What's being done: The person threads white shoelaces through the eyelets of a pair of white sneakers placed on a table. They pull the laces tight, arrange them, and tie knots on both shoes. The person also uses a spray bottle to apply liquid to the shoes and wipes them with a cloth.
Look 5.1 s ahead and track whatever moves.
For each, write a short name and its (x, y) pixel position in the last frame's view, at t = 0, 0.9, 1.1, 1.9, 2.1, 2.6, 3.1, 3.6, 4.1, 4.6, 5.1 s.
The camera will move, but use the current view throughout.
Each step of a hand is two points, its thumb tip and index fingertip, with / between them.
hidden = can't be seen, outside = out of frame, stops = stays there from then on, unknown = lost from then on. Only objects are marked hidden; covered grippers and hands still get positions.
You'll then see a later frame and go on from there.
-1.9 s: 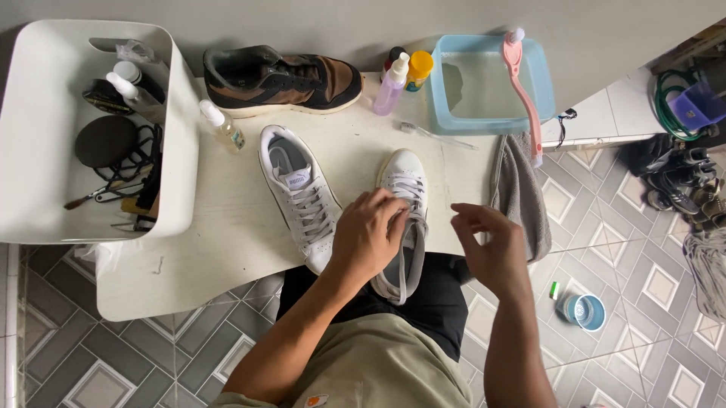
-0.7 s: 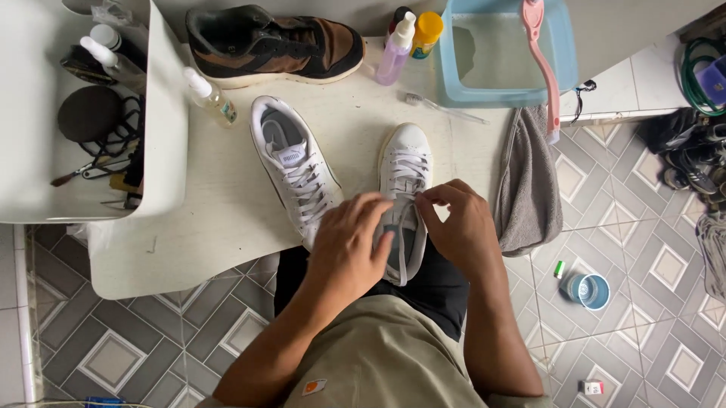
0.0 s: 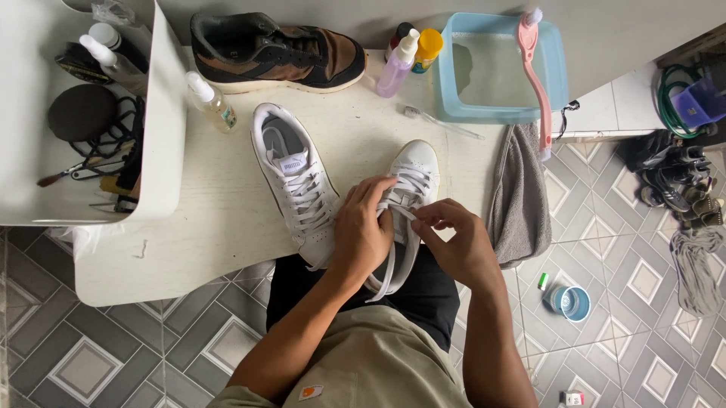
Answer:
white shoelace: (406, 207) (435, 217) (441, 216) (414, 192) (403, 191) (407, 192) (399, 198) (421, 181) (399, 193) (422, 174) (423, 186)
left hand: (383, 209)/(397, 180) (392, 212)/(404, 184) (393, 213)/(404, 183) (395, 205)/(392, 193) (395, 207)/(393, 193) (391, 207)/(392, 191) (390, 208)/(389, 191) (389, 205)/(391, 189) (393, 206)/(385, 195) (389, 212)/(389, 201) (418, 193)/(420, 190)
right hand: (412, 221)/(415, 216) (485, 239)/(495, 261) (511, 228)/(497, 244) (430, 210)/(423, 200) (404, 195)/(399, 192) (429, 194)/(415, 169) (406, 188)/(400, 186) (487, 152)/(484, 148) (399, 182)/(390, 179) (485, 126)/(473, 120) (467, 248)/(471, 228)

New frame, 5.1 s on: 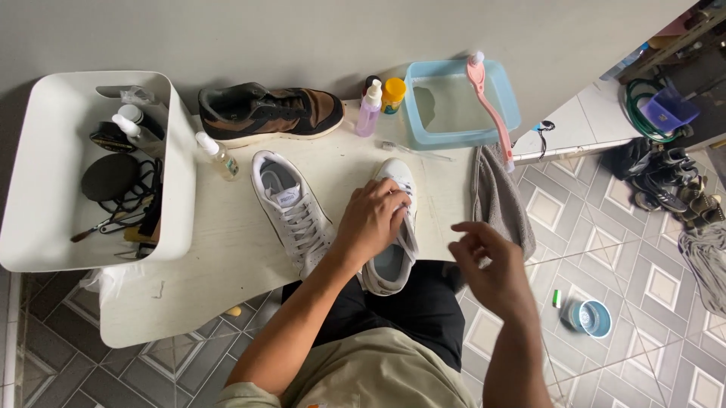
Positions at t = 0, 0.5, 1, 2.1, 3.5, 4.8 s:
white shoelace: (405, 204) (410, 213) (410, 198) (412, 207) (394, 192) (409, 216)
left hand: (402, 211)/(404, 209) (399, 202)/(400, 212) (406, 198)/(397, 203) (408, 202)/(419, 196) (380, 151)/(385, 147) (416, 205)/(412, 207)
right hand: (449, 252)/(451, 234) (401, 234)/(421, 208) (404, 233)/(427, 208) (408, 234)/(429, 208) (406, 235)/(425, 206) (404, 234)/(426, 215)

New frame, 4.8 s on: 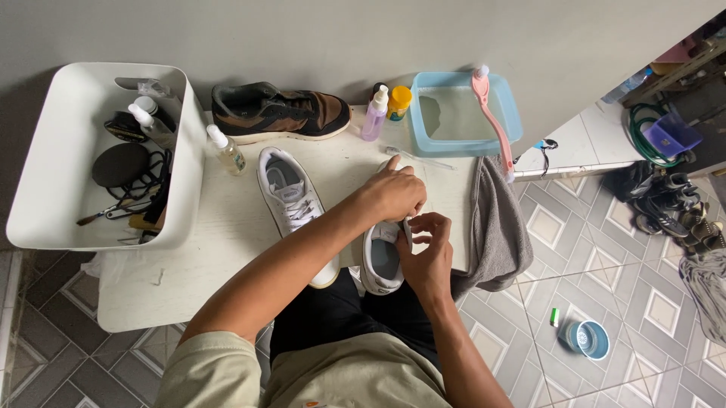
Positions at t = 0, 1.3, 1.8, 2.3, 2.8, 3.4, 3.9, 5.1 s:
white shoelace: (406, 219) (381, 198) (377, 207) (375, 209) (376, 208) (397, 188) (378, 195) (351, 178)
left hand: (414, 209)/(410, 210) (384, 231)/(363, 195) (373, 225)/(366, 206) (372, 224)/(366, 205) (367, 228)/(366, 205) (371, 229)/(370, 207) (368, 233)/(373, 210) (370, 228)/(374, 221)
right hand: (401, 235)/(422, 218) (392, 210)/(383, 198) (382, 199)/(373, 200) (370, 197)/(367, 200) (376, 195)/(364, 201) (431, 140)/(426, 133) (359, 109)/(351, 101) (341, 166)/(341, 170)

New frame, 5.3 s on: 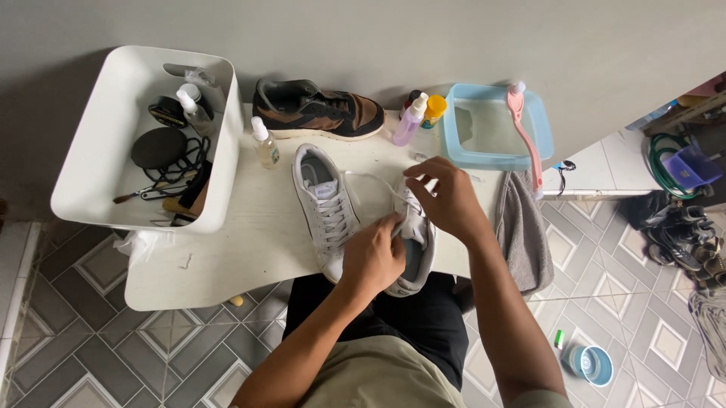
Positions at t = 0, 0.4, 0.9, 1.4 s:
left hand: (396, 235)/(401, 222) (402, 221)/(404, 206) (395, 215)/(403, 205) (399, 215)/(408, 209)
right hand: (408, 184)/(404, 177) (427, 215)/(423, 212) stops

